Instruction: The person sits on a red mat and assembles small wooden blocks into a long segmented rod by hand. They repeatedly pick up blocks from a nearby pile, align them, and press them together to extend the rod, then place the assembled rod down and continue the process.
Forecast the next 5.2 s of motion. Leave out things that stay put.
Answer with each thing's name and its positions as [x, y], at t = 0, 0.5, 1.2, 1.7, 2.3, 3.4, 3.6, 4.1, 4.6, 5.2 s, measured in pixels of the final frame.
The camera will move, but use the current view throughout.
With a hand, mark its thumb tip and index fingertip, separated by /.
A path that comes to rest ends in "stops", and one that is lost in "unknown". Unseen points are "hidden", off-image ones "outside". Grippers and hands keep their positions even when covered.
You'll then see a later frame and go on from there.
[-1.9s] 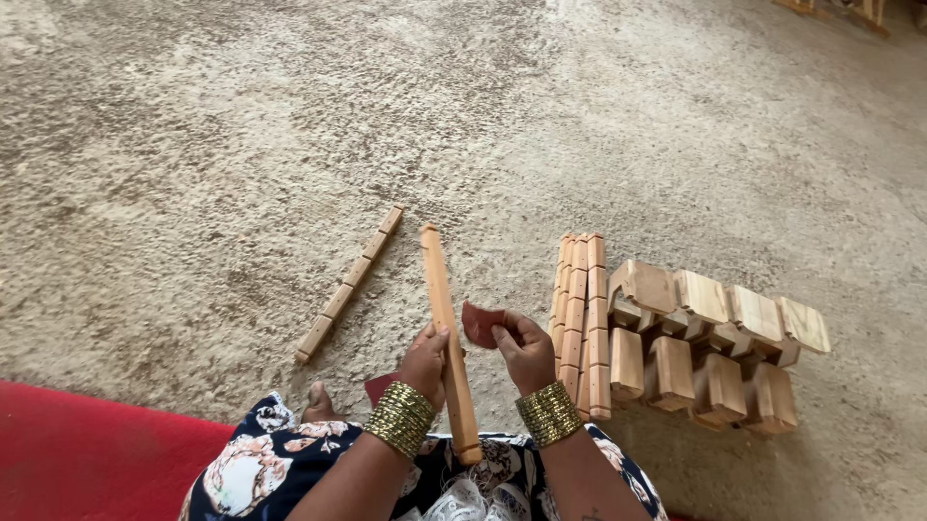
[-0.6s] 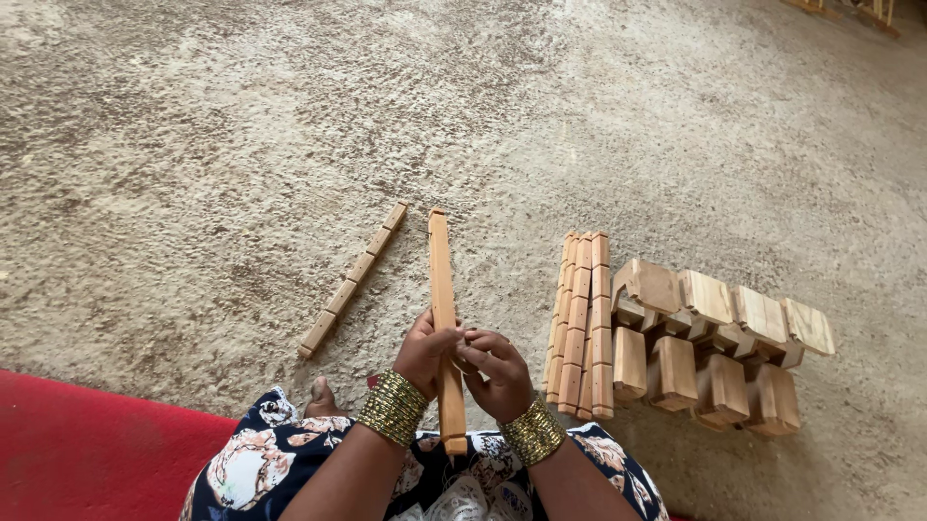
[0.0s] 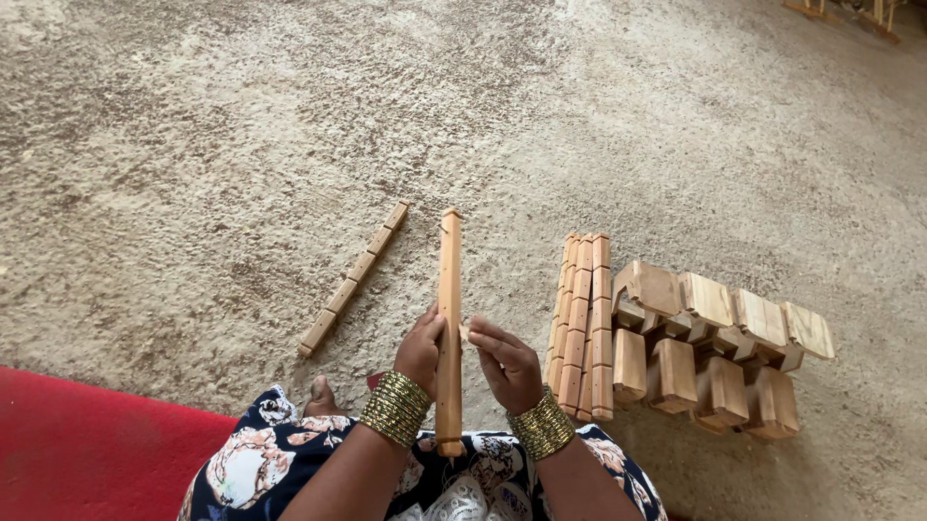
orange-toned wooden rod: [450, 331] [444, 340] [442, 337] [443, 341] [448, 344] [547, 325] [579, 324] [598, 320] [588, 321] [584, 321]
dark red sandpaper piece: [466, 337] hidden hidden hidden [444, 370] [613, 328] [629, 319] [623, 319] [621, 319] hidden
left hand: [436, 317]/[441, 303] [434, 318]/[444, 311] [429, 313]/[441, 307] [432, 318]/[445, 311] [450, 315]/[464, 315] [556, 330]/[548, 306] [592, 323]/[579, 288] [618, 321]/[610, 304] [601, 332]/[590, 300] [558, 334]/[557, 313]
right hand: [480, 347]/[471, 338] [466, 356]/[451, 353] [458, 363]/[447, 361] [464, 362]/[446, 362] [463, 370]/[446, 375] [613, 323]/[609, 313] [637, 317]/[636, 303] [624, 318]/[625, 307] [617, 322]/[622, 309] [573, 325]/[567, 306]

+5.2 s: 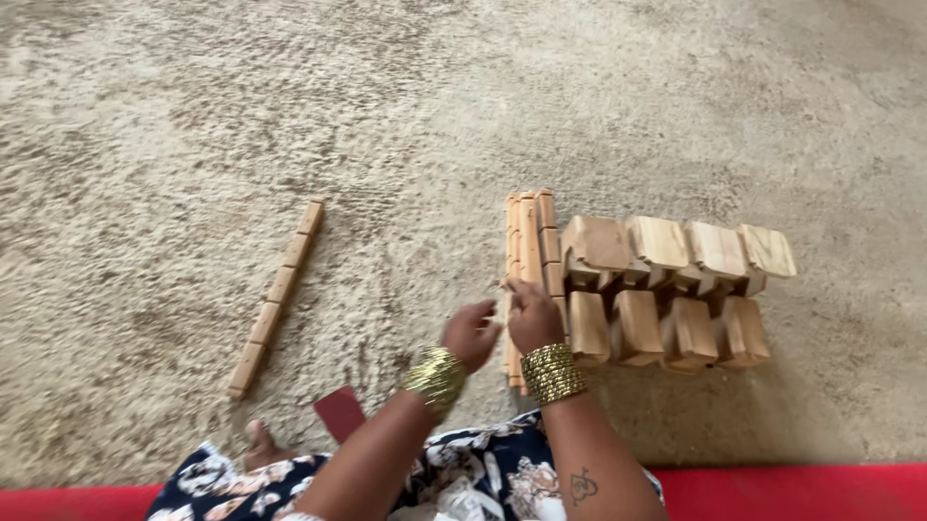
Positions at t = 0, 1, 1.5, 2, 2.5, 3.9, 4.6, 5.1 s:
pale grooved wooden rod: [277, 300] [279, 289] [280, 281] [377, 276] [424, 323] [413, 307] [423, 319] [410, 306]
dark red sandpaper piece: hidden [263, 308] [266, 312] [375, 321] hidden hidden hidden hidden
left hand: [501, 320]/[497, 295] [231, 320]/[222, 314] [260, 318]/[243, 313] [346, 327]/[359, 318] [407, 363]/[422, 355] [390, 337]/[417, 340] [400, 343]/[425, 351] [388, 336]/[414, 345]
right hand: [519, 303]/[510, 284] [248, 309]/[244, 317] [253, 303]/[250, 292] [380, 325]/[380, 310] [417, 363]/[415, 346] [425, 343]/[410, 330] [416, 336]/[408, 333] [418, 336]/[404, 331]

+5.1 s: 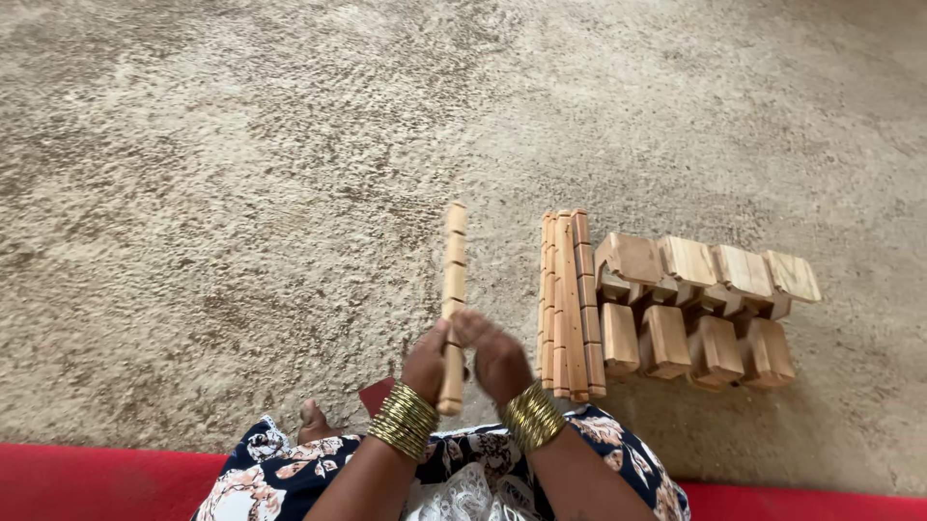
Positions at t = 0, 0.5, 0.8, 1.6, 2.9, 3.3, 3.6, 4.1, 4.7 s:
pale grooved wooden rod: [453, 307] [402, 299] [473, 314] [470, 302] [477, 310] [425, 290] [481, 311] [427, 292] [417, 290]
dark red sandpaper piece: hidden [416, 367] hidden hidden [482, 314] [421, 363] [421, 363] [423, 364] hidden
left hand: [441, 327]/[462, 337] [392, 307]/[424, 318] [458, 330]/[473, 349] [450, 323]/[470, 335] [459, 329]/[477, 343] [411, 307]/[437, 314] [463, 335]/[482, 340] [413, 310]/[442, 321] [413, 312]/[429, 313]
right hand: [470, 326]/[457, 322] [435, 372]/[420, 375] [492, 320]/[477, 311] [485, 334]/[473, 321] [497, 321]/[480, 307] [441, 372]/[425, 367] [479, 321]/[475, 313] [444, 373]/[428, 368] [438, 363]/[424, 362]

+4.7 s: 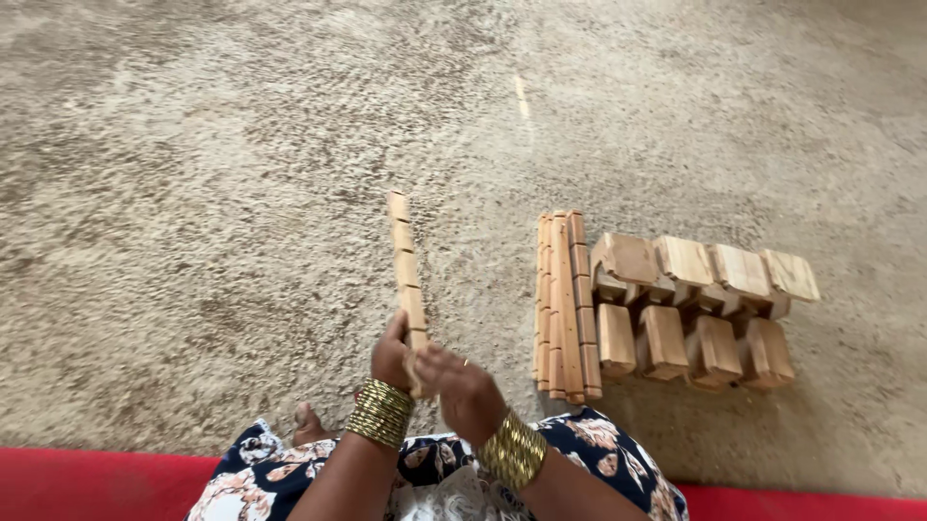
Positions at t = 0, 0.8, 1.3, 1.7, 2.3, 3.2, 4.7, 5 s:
pale grooved wooden rod: [410, 292] [418, 296] [474, 325] [395, 299] [436, 293] [399, 281] [401, 286] [440, 298]
dark red sandpaper piece: hidden hidden [473, 310] [406, 370] [443, 331] [411, 364] [410, 364] [443, 339]
left hand: [406, 314]/[422, 315] [415, 320]/[431, 327] [473, 355]/[476, 353] [389, 310]/[413, 303] [427, 322]/[446, 310] [392, 311]/[414, 308] [395, 310]/[415, 313] [435, 324]/[453, 326]
right hand: [429, 365]/[414, 364] [437, 353]/[424, 350] [480, 314]/[472, 304] [427, 380]/[412, 376] [451, 338]/[439, 329] [426, 365]/[412, 365] [431, 369]/[414, 362] [443, 336]/[436, 330]

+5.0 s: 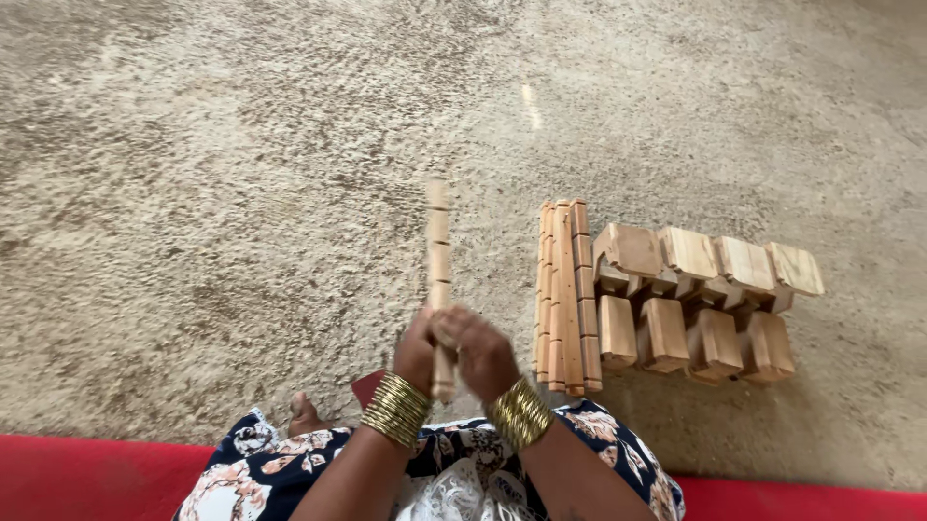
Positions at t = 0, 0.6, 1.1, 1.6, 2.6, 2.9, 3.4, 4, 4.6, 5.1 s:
pale grooved wooden rod: [440, 288] [387, 277] [471, 285] [461, 290] [419, 282] [421, 285] [409, 280] [415, 279] [440, 288] [423, 282]
dark red sandpaper piece: [443, 330] [409, 360] hidden hidden [470, 323] [435, 334] hidden hidden hidden hidden
left hand: [435, 314]/[453, 317] [382, 298]/[407, 296] [452, 312]/[472, 307] [446, 313]/[465, 324] [425, 301]/[434, 298] [423, 302]/[437, 308] [401, 298]/[427, 306] [411, 298]/[431, 306] [431, 308]/[449, 318] [417, 302]/[437, 310]
right hand: [443, 327]/[436, 321] [426, 365]/[411, 365] [480, 315]/[475, 304] [465, 315]/[458, 306] [473, 327]/[469, 320] [446, 340]/[434, 328] [432, 362]/[423, 358] [437, 348]/[424, 347] [459, 328]/[449, 324] [430, 347]/[424, 352]

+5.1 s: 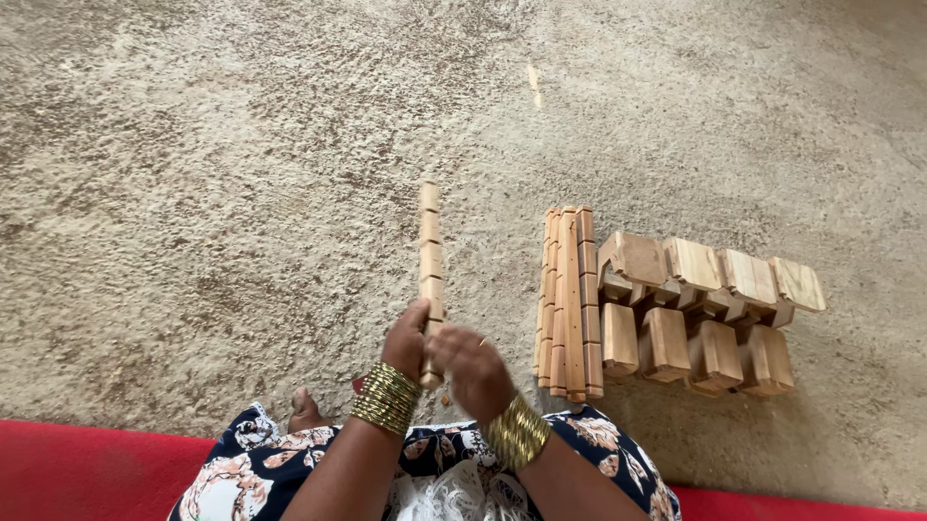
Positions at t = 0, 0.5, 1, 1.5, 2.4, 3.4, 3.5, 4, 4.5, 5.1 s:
pale grooved wooden rod: [430, 282] [412, 276] [456, 290] [476, 300] [430, 278] [421, 277] [429, 276] [408, 267] [461, 293] [486, 294]
left hand: [424, 302]/[443, 311] [403, 294]/[427, 306] [444, 312]/[461, 319] [459, 323]/[475, 335] [417, 300]/[438, 311] [404, 296]/[432, 299] [414, 296]/[446, 304] [397, 281]/[421, 291] [445, 308]/[464, 317] [465, 316]/[482, 324]
right hand: [437, 347]/[431, 352] [429, 374]/[418, 370] [463, 320]/[456, 316] [489, 308]/[479, 302] [443, 356]/[429, 353] [443, 359]/[430, 353] [451, 337]/[441, 338] [448, 365]/[434, 366] [453, 326]/[453, 320] [505, 305]/[493, 301]

